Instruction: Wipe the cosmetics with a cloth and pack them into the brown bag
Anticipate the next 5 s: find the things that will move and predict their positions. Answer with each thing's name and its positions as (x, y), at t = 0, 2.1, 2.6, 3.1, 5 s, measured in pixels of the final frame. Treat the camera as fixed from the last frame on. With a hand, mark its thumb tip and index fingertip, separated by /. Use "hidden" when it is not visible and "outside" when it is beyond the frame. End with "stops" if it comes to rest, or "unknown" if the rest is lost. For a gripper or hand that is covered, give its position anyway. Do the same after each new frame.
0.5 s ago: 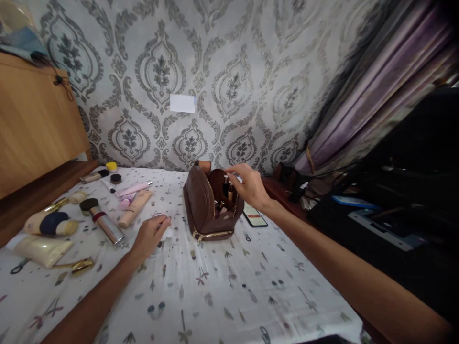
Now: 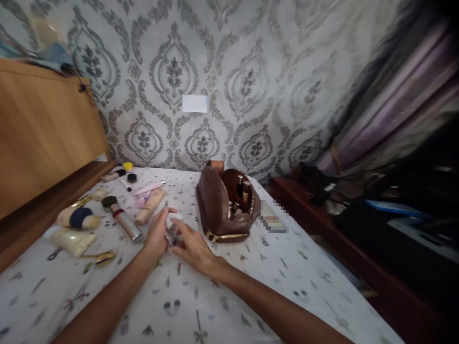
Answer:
white wiping cloth: (172, 226) hidden hidden (165, 222) (183, 214)
white tube with black cap: (125, 183) (118, 184) (126, 193) (167, 209) (178, 213)
right hand: (173, 248)/(171, 220) (130, 185)/(130, 184) (147, 182)/(149, 186) (182, 222)/(186, 221) (181, 228)/(181, 230)

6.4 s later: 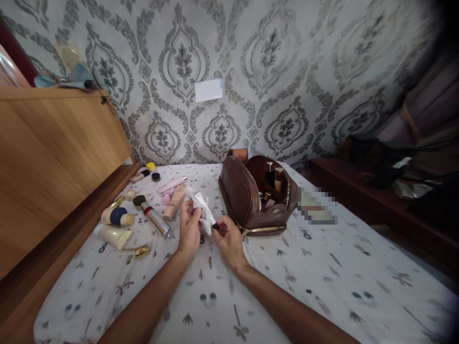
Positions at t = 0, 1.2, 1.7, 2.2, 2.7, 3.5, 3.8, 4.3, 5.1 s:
white wiping cloth: (201, 216) (195, 217) (192, 213) (194, 210) (189, 228) (207, 234) (208, 231) (211, 233) (204, 222)
white tube with black cap: (205, 209) (202, 213) (201, 213) (204, 208) (197, 216) (210, 203) (207, 199) (219, 206) (250, 192)
left hand: (203, 206)/(195, 204) (191, 199)/(189, 201) (191, 200)/(189, 202) (192, 199)/(191, 193) (192, 199)/(193, 198) (220, 221)/(220, 214) (210, 209)/(210, 210) (214, 214)/(213, 212) (197, 204)/(197, 202)
right hand: (211, 227)/(216, 230) (208, 227)/(206, 224) (209, 228)/(206, 224) (210, 224)/(210, 221) (205, 226)/(202, 240) (215, 217)/(218, 225) (216, 215)/(218, 227) (212, 220)/(209, 217) (258, 207)/(247, 199)

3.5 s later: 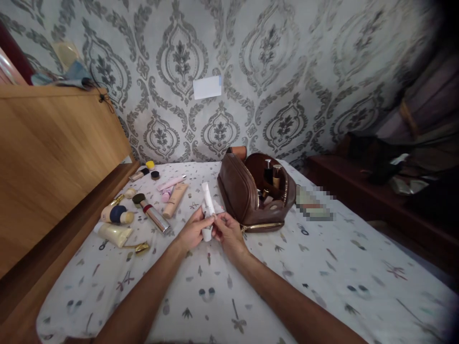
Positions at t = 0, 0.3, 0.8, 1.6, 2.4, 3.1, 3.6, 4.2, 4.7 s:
white wiping cloth: (207, 230) (207, 228) (211, 229) (203, 219) (205, 222) (208, 225) (211, 229) stops
white tube with black cap: (209, 201) (207, 196) (219, 203) (248, 189) (272, 179) (272, 181) (274, 184) (276, 179) (275, 180)
left hand: (219, 217)/(219, 211) (209, 206)/(209, 207) (213, 211)/(212, 209) (196, 202)/(197, 199) (200, 205)/(205, 209) (205, 208)/(208, 209) (209, 211)/(212, 215) (210, 213)/(213, 219) (210, 213)/(213, 220)
right hand: (214, 214)/(217, 222) (215, 212)/(217, 224) (211, 217)/(209, 214) (257, 204)/(246, 196) (279, 172)/(275, 171) (275, 175)/(273, 176) (273, 178)/(273, 178) (269, 171)/(267, 165) (267, 168)/(265, 162)

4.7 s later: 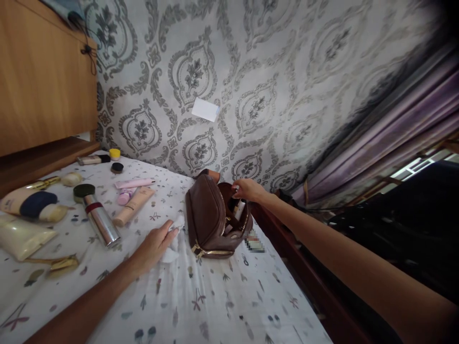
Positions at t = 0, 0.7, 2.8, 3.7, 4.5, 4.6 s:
white wiping cloth: (172, 246) (172, 246) (172, 228) hidden (160, 230) (164, 233)
gold cap with thin applicator wand: (61, 262) (61, 262) (61, 262) (154, 221) (170, 221) (175, 221)
left hand: (177, 229)/(176, 236) (178, 229)/(176, 235) (178, 217)/(180, 222) unknown
right hand: (234, 197)/(233, 191) (239, 199)/(240, 196) (82, 261)/(78, 258) (145, 227)/(152, 224) (166, 232)/(169, 227) (170, 230)/(174, 223)

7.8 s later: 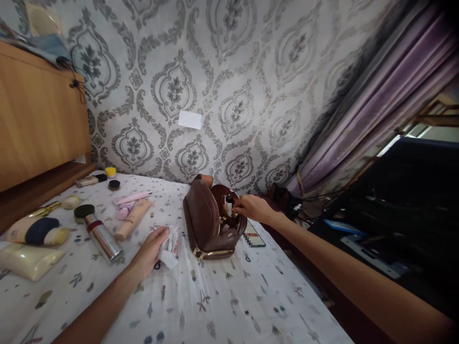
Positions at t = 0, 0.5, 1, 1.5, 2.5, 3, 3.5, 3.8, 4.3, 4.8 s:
white wiping cloth: (169, 250) (169, 250) (170, 251) (169, 252) (170, 252) (169, 252) (169, 237) (169, 236) (167, 244) (166, 249)
left hand: (175, 229)/(171, 236) (175, 229)/(171, 237) (175, 229)/(172, 238) (176, 230)/(173, 239) (176, 230)/(174, 240) (177, 230)/(173, 238) (171, 227)/(168, 228) (170, 227)/(167, 227) (175, 229)/(170, 229) (173, 229)/(170, 233)
right hand: (234, 208)/(235, 209) (223, 199)/(224, 197) (231, 202)/(228, 198) (230, 198)/(230, 192) (230, 199)/(227, 192) (235, 192)/(233, 191) (165, 255)/(162, 241) (163, 256)/(159, 241) (170, 249)/(164, 242) (171, 247)/(166, 243)

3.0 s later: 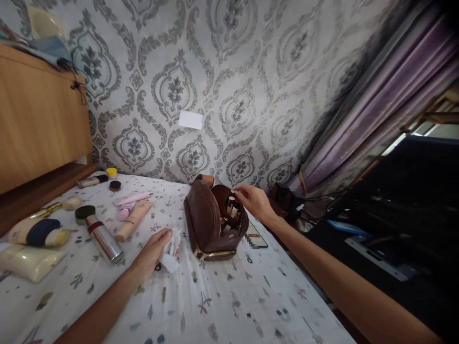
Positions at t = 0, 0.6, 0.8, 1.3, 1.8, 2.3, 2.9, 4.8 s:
white wiping cloth: (170, 254) (170, 239) (169, 238) (168, 246) (167, 251) stops
left hand: (178, 231)/(174, 240) (172, 228)/(169, 230) (171, 229)/(168, 228) (175, 230)/(171, 231) (174, 230)/(171, 235) stops
right hand: (236, 192)/(234, 192) (165, 257)/(163, 243) (163, 257)/(160, 243) (171, 251)/(165, 244) (172, 248)/(167, 245) stops

